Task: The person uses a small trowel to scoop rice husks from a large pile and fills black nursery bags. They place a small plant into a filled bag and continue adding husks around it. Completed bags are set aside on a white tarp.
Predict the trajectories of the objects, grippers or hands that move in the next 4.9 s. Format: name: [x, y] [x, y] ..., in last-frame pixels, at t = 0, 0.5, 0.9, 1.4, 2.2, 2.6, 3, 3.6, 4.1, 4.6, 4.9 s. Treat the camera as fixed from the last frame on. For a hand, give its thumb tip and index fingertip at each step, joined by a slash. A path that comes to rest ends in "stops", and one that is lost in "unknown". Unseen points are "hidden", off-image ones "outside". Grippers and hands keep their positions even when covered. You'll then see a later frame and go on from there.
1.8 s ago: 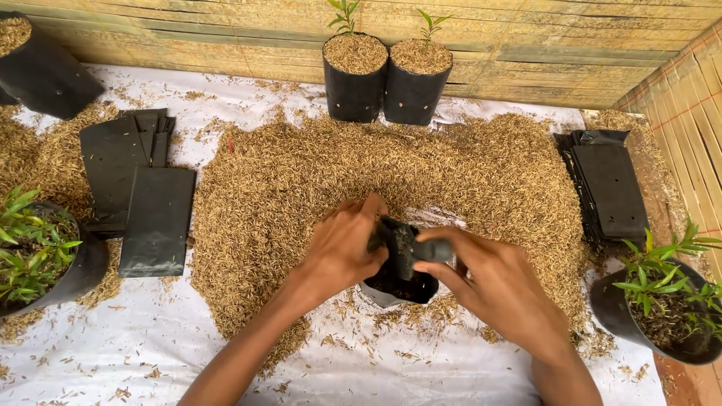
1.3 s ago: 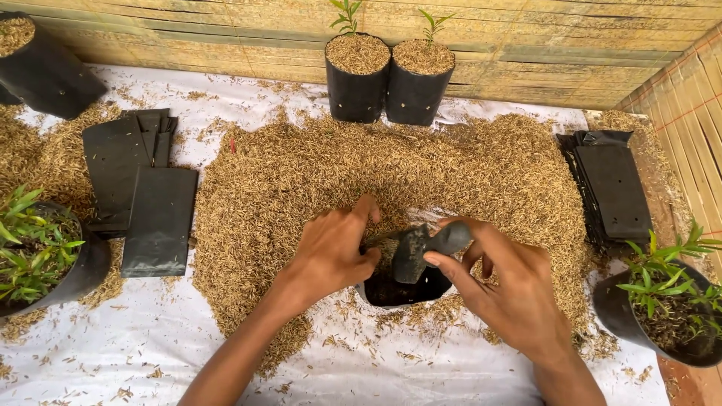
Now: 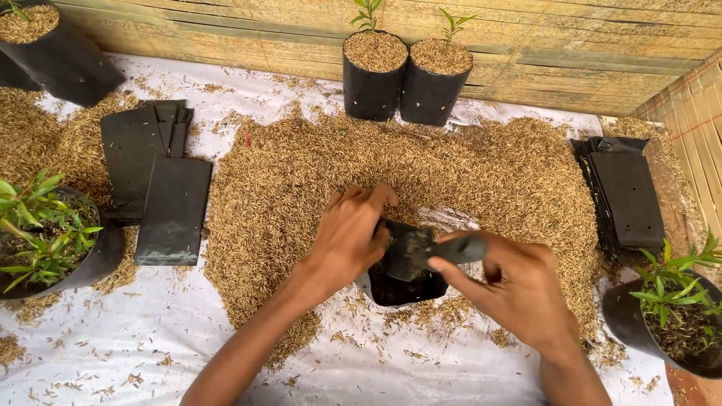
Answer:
small dark garden trowel: [429, 250] [417, 252] [421, 257] [442, 255] [435, 261] [429, 251] [429, 249] [429, 251] [599, 235] [541, 280] [461, 312]
open black nursery bag: [403, 270] [397, 265] [399, 265] [399, 266] [403, 264] [403, 264] [403, 263] [403, 264] [398, 250] [398, 315] [391, 312]
left hand: [364, 240]/[391, 209] [363, 237]/[390, 210] [367, 234]/[391, 209] [373, 238]/[390, 203] [383, 227]/[397, 221] [380, 226]/[395, 222] [380, 223]/[395, 223] [380, 223]/[391, 220] [413, 293]/[423, 286] [326, 345]/[379, 348] [346, 329]/[353, 273]
right hand: [438, 271]/[443, 249] [423, 272]/[422, 241] [425, 276]/[426, 247] [446, 274]/[448, 253] [435, 281]/[438, 258] [433, 271]/[435, 238] [441, 267]/[434, 239] [450, 261]/[438, 237] [639, 248]/[633, 219] [591, 293]/[587, 267] [505, 310]/[472, 299]

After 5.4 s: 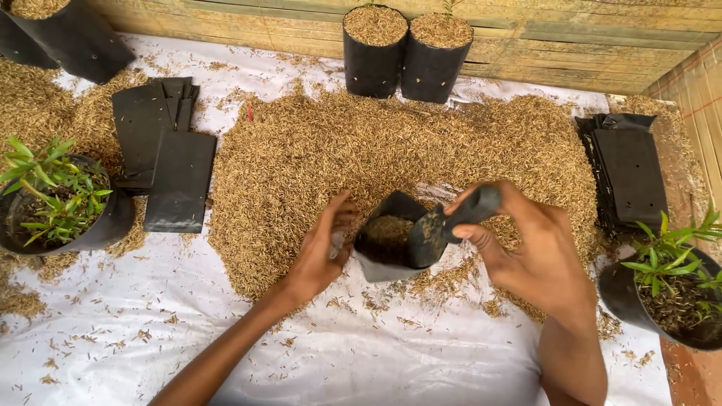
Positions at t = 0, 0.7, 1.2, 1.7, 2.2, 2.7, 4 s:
small dark garden trowel: [447, 227] [416, 219] [412, 222] [422, 212] [428, 220] [423, 211] [442, 161]
open black nursery bag: [394, 238] [397, 233] [398, 234] [405, 235] stops
left hand: [347, 257]/[349, 194] [346, 236]/[359, 196] [350, 245]/[357, 198] [353, 248]/[355, 201] [355, 244]/[356, 202] [351, 242]/[354, 200] [363, 249]/[356, 202]
right hand: [458, 228]/[461, 205] [418, 225]/[422, 206] [418, 241]/[416, 207] [431, 224]/[430, 210] [434, 239]/[434, 212] [433, 226]/[434, 195] [469, 158]/[467, 151]

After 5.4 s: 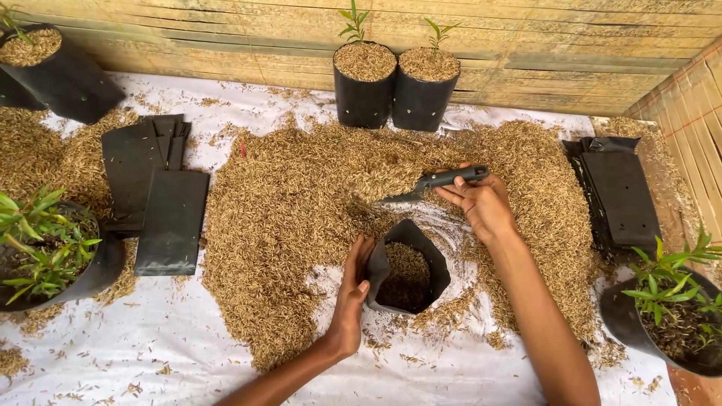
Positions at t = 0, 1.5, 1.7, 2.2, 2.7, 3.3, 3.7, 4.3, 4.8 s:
small dark garden trowel: [428, 185] [508, 150] [519, 149] [529, 150] [510, 180] [452, 225] [445, 225] [440, 225] [437, 228]
right hand: [460, 188]/[458, 176] [537, 160]/[550, 151] [549, 159]/[562, 148] [567, 160]/[575, 144] [546, 166]/[548, 149] [489, 210]/[478, 187] [479, 210]/[471, 189] [469, 211]/[468, 191] [465, 215]/[463, 191]

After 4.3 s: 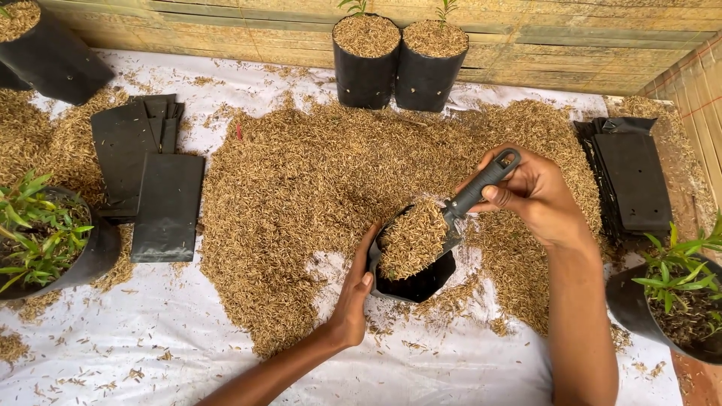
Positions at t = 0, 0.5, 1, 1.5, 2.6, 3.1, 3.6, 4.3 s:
small dark garden trowel: [449, 212] [446, 215] [439, 218] [436, 221] [438, 234] [420, 241] [418, 246] [436, 246]
left hand: [366, 277]/[372, 224] [365, 278]/[373, 228] [366, 280]/[374, 228] [365, 279]/[373, 228] [359, 278]/[369, 227] [354, 271]/[366, 224] stops
right hand: [480, 197]/[480, 176] [476, 202]/[475, 177] [467, 207]/[467, 189] [459, 218]/[460, 194] [464, 235]/[457, 207] [447, 248]/[431, 221] [439, 260]/[434, 224] [456, 254]/[463, 215]

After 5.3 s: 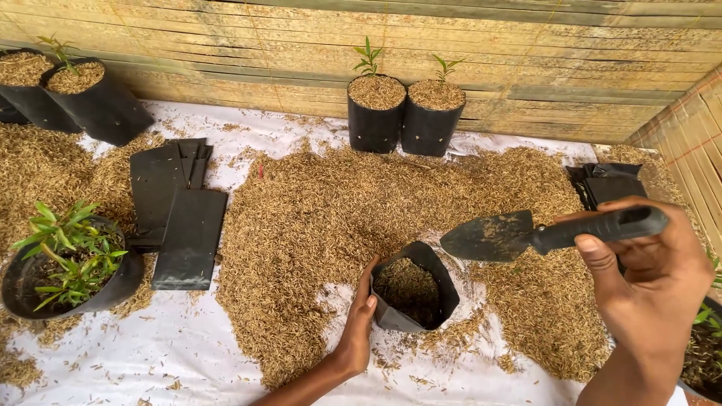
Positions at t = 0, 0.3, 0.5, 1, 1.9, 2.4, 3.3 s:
small dark garden trowel: [541, 236] [521, 202] [495, 169] [476, 173] [454, 179] [447, 177] [423, 183]
right hand: [576, 235]/[608, 211] [548, 217]/[570, 194] [512, 194]/[513, 192] [501, 204]/[489, 172] [485, 219]/[475, 177] [476, 216]/[467, 176] [456, 222]/[439, 179]

